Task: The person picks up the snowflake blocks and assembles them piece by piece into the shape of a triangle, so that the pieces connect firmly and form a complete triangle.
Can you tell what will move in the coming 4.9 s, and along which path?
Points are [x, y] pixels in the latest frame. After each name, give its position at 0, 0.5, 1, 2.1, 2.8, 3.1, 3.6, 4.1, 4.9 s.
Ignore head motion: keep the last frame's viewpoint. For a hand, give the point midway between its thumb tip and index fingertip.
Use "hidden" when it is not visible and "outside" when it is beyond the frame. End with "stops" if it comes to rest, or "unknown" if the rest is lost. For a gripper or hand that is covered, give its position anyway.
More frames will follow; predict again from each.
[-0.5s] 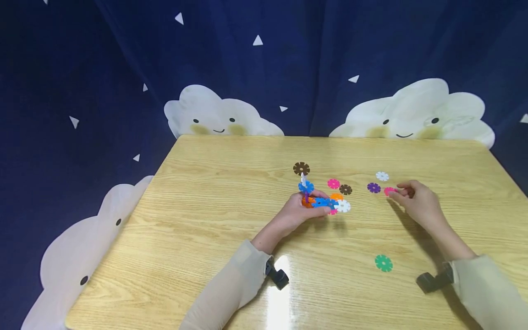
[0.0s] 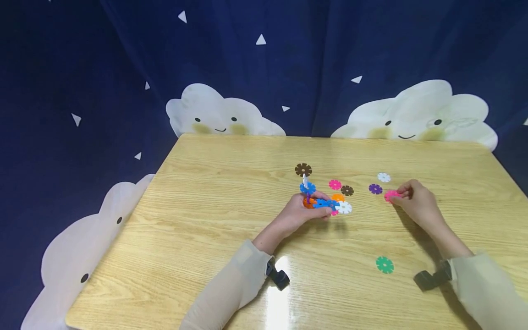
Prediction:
white snowflake block: [344, 208] [343, 205] [343, 205] [337, 204] [332, 200] stops
pink snowflake block: [393, 195] [366, 203] [360, 205] [349, 203] [345, 198] stops
purple snowflake block: [375, 189] [375, 189] [375, 189] [375, 189] [375, 189] [376, 187] [375, 190] [375, 199] [365, 202]
left hand: [334, 207] [332, 206] [332, 206] [330, 204] [325, 199] stops
right hand: [396, 195] [373, 203] [367, 205] [355, 204] [381, 183] [378, 186] [378, 192] [381, 198] [370, 199]

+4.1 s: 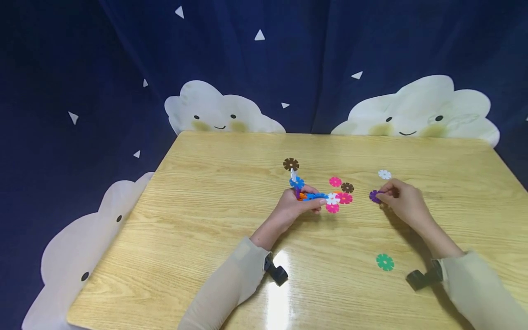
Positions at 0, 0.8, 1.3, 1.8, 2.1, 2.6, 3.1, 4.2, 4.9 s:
multicolored snowflake block assembly: [307, 193] [307, 194] [309, 196] [310, 197] [309, 196] [309, 195] [311, 190] [314, 192] [317, 207]
white snowflake block: [332, 199] [333, 199] [334, 201] [335, 202] [334, 201] [335, 199] [332, 191] [339, 193] [342, 213]
pink snowflake block: [345, 198] [344, 199] [347, 201] [347, 202] [347, 202] [347, 198] [344, 189] [352, 193] [356, 217]
purple snowflake block: [375, 196] [365, 200] [360, 201] [358, 202] [358, 202] [359, 198] [358, 188] [367, 194] [373, 221]
pink snowflake block: [332, 208] [332, 208] [332, 208] [332, 208] [332, 208] [332, 208] [332, 208] [341, 211] [351, 182]
left hand: [325, 199] [325, 199] [326, 201] [328, 202] [327, 201] [327, 199] [320, 187] [311, 178] [316, 181]
right hand: [381, 195] [370, 196] [364, 198] [361, 200] [360, 200] [361, 194] [368, 190] [341, 212] [354, 181]

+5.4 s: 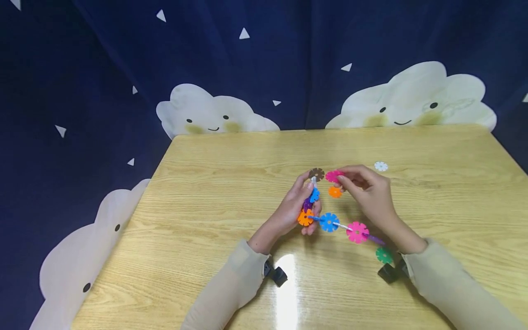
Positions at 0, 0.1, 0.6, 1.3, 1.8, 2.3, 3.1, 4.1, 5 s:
multicolored snowflake block assembly: [318, 214] [318, 215] [318, 217] [314, 221] [315, 221] [306, 216] [306, 218] [307, 223] [309, 218]
white snowflake block: [343, 226] [344, 227] [344, 233] [342, 237] [344, 237] [330, 235] [331, 235] [334, 241] [339, 230]
pink snowflake block: [357, 232] [359, 232] [358, 239] [355, 242] [358, 243] [343, 243] [345, 241] [346, 245] [351, 233]
purple snowflake block: [375, 239] [376, 239] [375, 248] [371, 249] [376, 249] [357, 252] [359, 247] [360, 252] [366, 235]
pink snowflake block: [336, 176] [335, 176] [329, 177] [326, 182] [324, 183] [319, 178] [315, 179] [316, 185] [311, 183]
orange snowflake block: [335, 192] [335, 192] [335, 192] [335, 192] [335, 192] [335, 192] [338, 193] [327, 187] [323, 183]
left hand: [319, 179] [317, 176] [320, 178] [317, 176] [318, 177] [309, 173] [310, 176] [315, 181] [309, 182]
right hand: [340, 176] [339, 177] [334, 181] [331, 184] [330, 185] [336, 178] [341, 187] [333, 181] [333, 173]

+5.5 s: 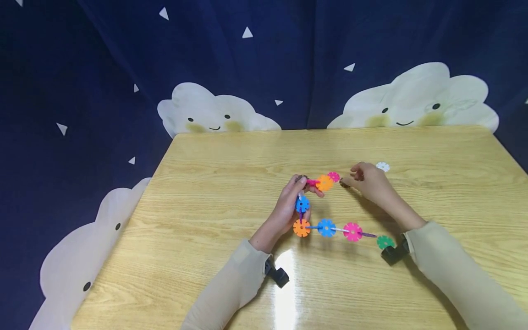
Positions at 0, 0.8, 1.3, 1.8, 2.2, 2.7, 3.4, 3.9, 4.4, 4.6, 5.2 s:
purple snowflake block: [367, 235] [362, 237] [367, 233] [375, 234] [377, 229] [374, 232] [370, 233] [367, 230] [367, 232] [368, 234] [367, 238]
brown snowflake block: [345, 182] [343, 181] [336, 183] [336, 184] [336, 185] [334, 186] [332, 180] [329, 177] [331, 179] [332, 180] [334, 182]
white snowflake block: [383, 167] [383, 167] [383, 167] [383, 167] [383, 167] [383, 167] [383, 167] [383, 167] [382, 166] [384, 168] [358, 178]
right hand: [349, 176] [344, 179] [345, 185] [344, 185] [343, 187] [342, 191] [339, 179] [376, 159] [385, 166] [386, 169] [361, 174]

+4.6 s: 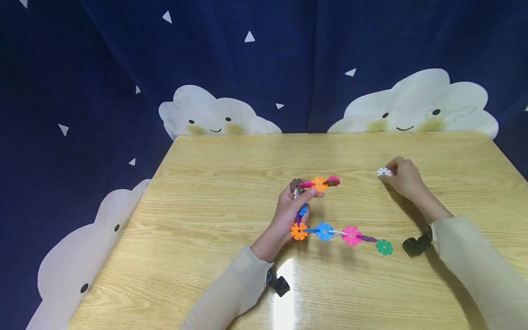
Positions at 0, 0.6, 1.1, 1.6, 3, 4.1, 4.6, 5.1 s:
pink snowflake block: [351, 236] [350, 238] [351, 238] [351, 236] [356, 226] [357, 228] [357, 230] [360, 231]
purple snowflake block: [368, 238] [367, 242] [368, 241] [368, 238] [374, 225] [375, 228] [375, 230] [379, 232]
white snowflake block: [384, 172] [359, 182] [352, 187] [347, 189] [339, 189] stops
right hand: [386, 173] [361, 178] [354, 184] [347, 187] [343, 188] stops

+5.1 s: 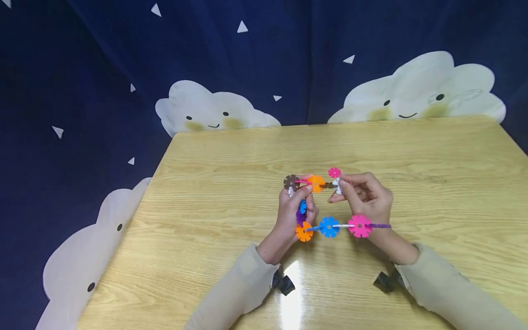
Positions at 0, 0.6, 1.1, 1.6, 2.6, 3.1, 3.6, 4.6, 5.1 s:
white snowflake block: [344, 225] [347, 228] [351, 234] [343, 233] [336, 234] [334, 233] [334, 233] [339, 229] [339, 227]
pink snowflake block: [360, 225] [362, 229] [363, 233] [352, 231] [347, 234] [344, 233] [345, 233] [349, 227] [349, 225]
purple snowflake block: [379, 225] [381, 229] [375, 233] [363, 230] [360, 234] [358, 233] [358, 234] [361, 225] [361, 223]
white snowflake block: [338, 186] [343, 178] [346, 177] [344, 179] [334, 178] stops
pink snowflake block: [334, 172] [334, 172] [334, 172] [334, 172] [344, 170] [348, 170] [351, 175] [344, 178] [344, 175]
right hand: [341, 181] [346, 172] [348, 174] [346, 177] [341, 175] [350, 168] [356, 174] [349, 178] [348, 174]

